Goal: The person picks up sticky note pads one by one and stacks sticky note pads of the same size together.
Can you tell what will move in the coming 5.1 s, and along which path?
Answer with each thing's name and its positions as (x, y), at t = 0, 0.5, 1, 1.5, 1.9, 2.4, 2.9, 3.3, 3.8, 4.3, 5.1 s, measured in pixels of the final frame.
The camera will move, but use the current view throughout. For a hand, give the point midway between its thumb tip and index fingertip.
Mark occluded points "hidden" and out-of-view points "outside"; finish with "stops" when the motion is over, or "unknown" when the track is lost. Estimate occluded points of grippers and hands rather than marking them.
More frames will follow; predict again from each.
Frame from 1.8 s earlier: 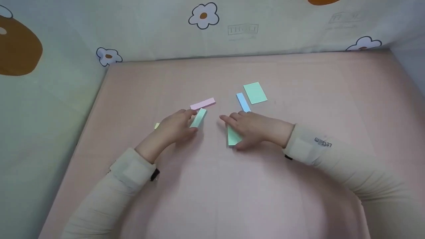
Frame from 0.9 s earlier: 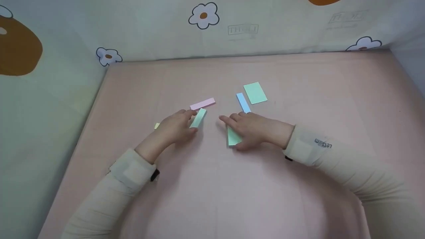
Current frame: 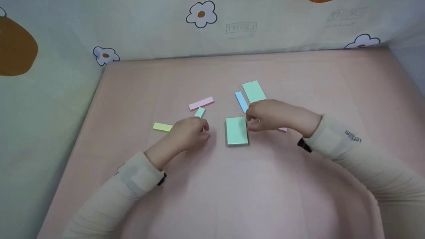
left hand: (206, 135) (222, 151) (224, 151) (222, 150) (224, 148) (226, 145) (229, 134) (243, 132) stops
right hand: (246, 129) (255, 148) (249, 150) (249, 149) (247, 150) (247, 147) (253, 149) stops

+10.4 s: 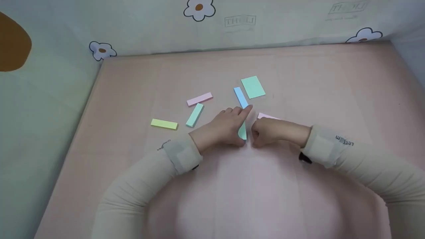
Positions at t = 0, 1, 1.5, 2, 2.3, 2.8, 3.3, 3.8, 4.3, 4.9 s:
left hand: (246, 126) (215, 139) (219, 140) (219, 141) (219, 142) (220, 141) (220, 142) (220, 143) (222, 146) (224, 144)
right hand: (254, 145) (251, 136) (248, 137) (251, 138) (249, 139) (249, 137) (248, 137) (248, 137) (249, 146) (246, 146)

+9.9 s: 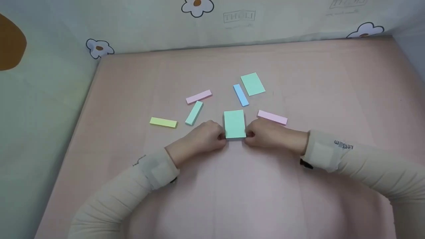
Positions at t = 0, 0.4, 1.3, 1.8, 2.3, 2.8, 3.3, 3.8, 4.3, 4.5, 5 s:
wide mint green sticky note pad: (253, 84) (253, 84) (253, 84) (253, 84) (253, 84) (253, 84) (253, 84) (252, 84) (258, 87) (260, 90) (261, 90)
left hand: (221, 144) (222, 143) (220, 144) (198, 123) (193, 121) (210, 123) stops
right hand: (246, 144) (247, 145) (246, 144) (269, 110) (282, 108) (282, 108) (277, 102) (249, 87) (253, 91) (256, 93) (255, 95)

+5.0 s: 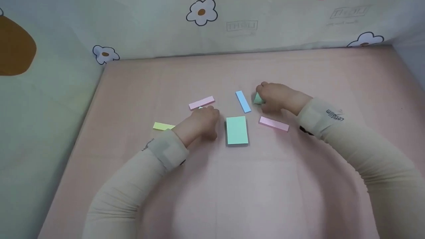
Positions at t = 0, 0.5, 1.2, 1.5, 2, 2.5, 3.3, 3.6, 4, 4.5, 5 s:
wide mint green sticky note pad: (264, 97) (237, 127) (238, 133) (237, 134) (237, 132) stops
left hand: (213, 128) (213, 129) (211, 130) (212, 130) (212, 130) (213, 129) (224, 132) (230, 133) stops
right hand: (258, 102) (236, 126) (232, 134) (231, 136) (230, 135) (229, 135) (231, 132) stops

